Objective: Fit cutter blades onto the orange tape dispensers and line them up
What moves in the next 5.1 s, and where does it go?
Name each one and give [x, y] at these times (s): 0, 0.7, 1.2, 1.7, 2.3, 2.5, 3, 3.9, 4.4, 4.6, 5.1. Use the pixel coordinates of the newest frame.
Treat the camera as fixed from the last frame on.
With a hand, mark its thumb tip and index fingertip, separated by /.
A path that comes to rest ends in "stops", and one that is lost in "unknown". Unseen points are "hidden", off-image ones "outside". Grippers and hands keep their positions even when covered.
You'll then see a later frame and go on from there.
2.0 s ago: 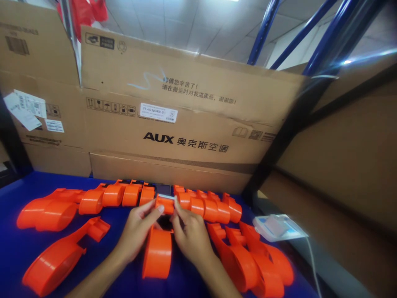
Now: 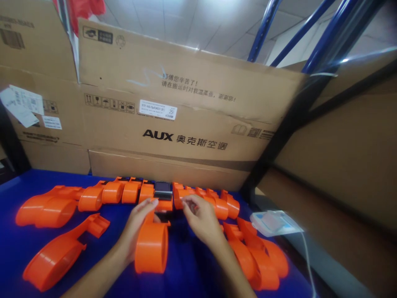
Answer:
orange tape dispenser: [153, 240] [153, 241] [158, 248] [158, 250] [156, 248] [156, 247] [157, 247] [158, 248] [157, 247] [156, 251] [153, 258]
blue plastic guard: hidden [181, 222] [184, 204] [186, 202] [175, 205] [174, 204] [170, 203] [170, 206] [168, 206] [171, 207] [167, 211]
left hand: [159, 200]/[159, 206] [161, 204]/[158, 202] [166, 206]/[164, 200] [165, 206]/[164, 200] [163, 204]/[161, 199] [162, 203]/[161, 199] [162, 204]/[160, 198] [164, 204]/[162, 198] [163, 203]/[161, 197] [165, 206]/[163, 195] [170, 215]/[173, 200]
right hand: [184, 204]/[181, 205] [185, 226]/[186, 216] [177, 204]/[181, 211] [183, 203]/[183, 195] [175, 209]/[174, 205] [176, 209]/[175, 203] [175, 211]/[171, 203] [176, 212]/[171, 210] [174, 213]/[168, 208] [182, 204]/[177, 195] [173, 210]/[174, 202]

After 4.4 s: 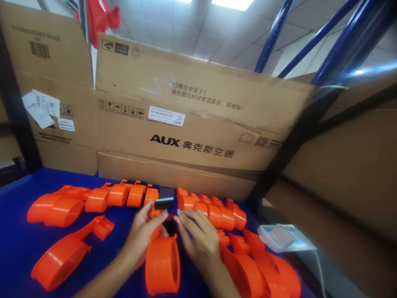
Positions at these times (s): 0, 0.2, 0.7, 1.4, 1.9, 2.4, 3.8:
orange tape dispenser: [163, 255] [161, 259] [159, 266] [153, 254] [168, 274] [170, 263] [163, 214]
blue plastic guard: [174, 213] [178, 214] [173, 218] [147, 202] [170, 222] [160, 212] [180, 219]
left hand: [169, 210]/[167, 203] [171, 213]/[169, 201] [177, 222]/[179, 207] [148, 197]/[163, 199] [170, 217]/[184, 216] [160, 208]/[176, 205] [162, 214]/[159, 190]
right hand: [180, 220]/[174, 215] [189, 212]/[184, 202] [180, 217]/[180, 209] [183, 244]/[187, 250] [197, 209]/[201, 221] [184, 211]/[181, 213] [178, 232]/[182, 201]

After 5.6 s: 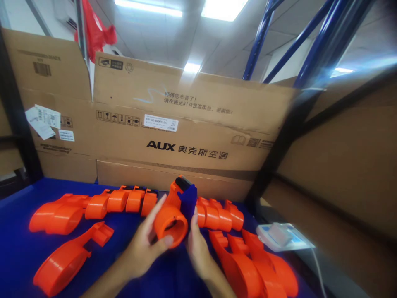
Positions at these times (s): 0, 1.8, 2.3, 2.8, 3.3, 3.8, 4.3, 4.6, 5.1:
orange tape dispenser: [172, 218] [97, 251] stops
orange tape dispenser: [67, 262] hidden [94, 234] [172, 258] [151, 228] [144, 227] [136, 226] [137, 226] [151, 251]

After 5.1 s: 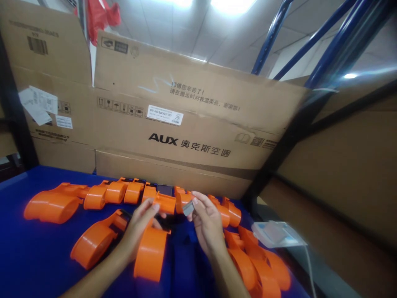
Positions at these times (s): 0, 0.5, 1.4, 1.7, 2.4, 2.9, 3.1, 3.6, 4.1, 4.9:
orange tape dispenser: [153, 244] [155, 250] [159, 246] [156, 244] [158, 250] [146, 238] [146, 239] [148, 240] [154, 248] [161, 258]
metal cutter blade: [189, 208] [185, 199] [181, 199] [178, 198] [168, 199] [158, 192] [159, 192] [160, 193] [164, 197] hidden
black roller piece: hidden hidden hidden hidden hidden hidden hidden hidden [179, 220] [171, 207]
left hand: [159, 203]/[160, 209] [162, 207]/[164, 212] [160, 204]/[161, 207] [159, 203]/[159, 211] [164, 208]/[167, 208] [151, 197]/[150, 217] unknown
right hand: [195, 197]/[193, 193] [191, 201]/[193, 194] [186, 202]/[186, 199] [184, 205]/[183, 200] [176, 213]/[172, 202] [173, 217]/[169, 218] [175, 224]/[172, 225] [175, 229]/[173, 226] [177, 220]/[176, 217] [179, 214]/[177, 203]

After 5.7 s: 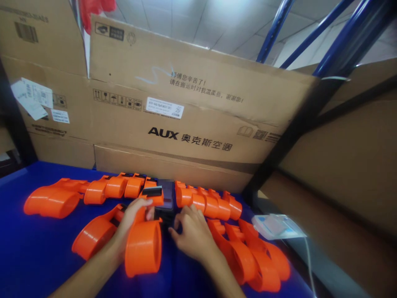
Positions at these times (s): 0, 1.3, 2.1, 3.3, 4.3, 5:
orange tape dispenser: [144, 239] hidden [157, 254] [160, 255] [167, 260] [160, 263]
black roller piece: [153, 191] hidden [164, 202] [166, 207] [172, 214] hidden
blue plastic guard: hidden hidden [181, 206] [176, 218] [185, 228] [173, 222]
right hand: [173, 227]/[178, 229] [179, 204]/[181, 196] [180, 207]/[186, 211] [178, 221]/[182, 228] [193, 214]/[180, 195] [177, 216]/[182, 211]

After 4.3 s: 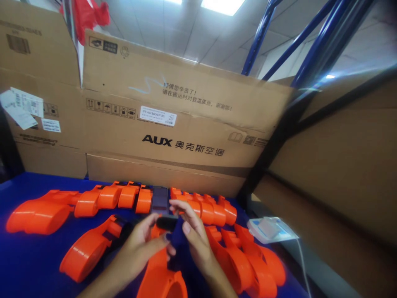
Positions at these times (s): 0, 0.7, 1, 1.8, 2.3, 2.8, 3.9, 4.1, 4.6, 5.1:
orange tape dispenser: [161, 273] [153, 277] [151, 278] [141, 265] [147, 264] [150, 268] [153, 268] [160, 269] [176, 248] [176, 239]
blue plastic guard: [179, 238] [167, 232] [164, 231] [145, 210] [150, 213] [153, 214] [153, 214] [158, 217] [161, 223] [164, 222]
left hand: [173, 233]/[173, 214] [167, 227]/[176, 227] [167, 226]/[174, 226] [148, 203]/[166, 214] [151, 205]/[168, 212] [152, 208]/[167, 212] [155, 207]/[171, 204] [157, 212]/[173, 206] [162, 224]/[163, 206] [165, 223]/[162, 204]
right hand: [186, 223]/[174, 203] [170, 225]/[176, 219] [169, 224]/[177, 220] [176, 254]/[172, 246] [181, 237]/[174, 237] [178, 245]/[173, 244] [179, 216]/[171, 202] [173, 222]/[169, 203] [179, 224]/[176, 204] [177, 225]/[175, 204]

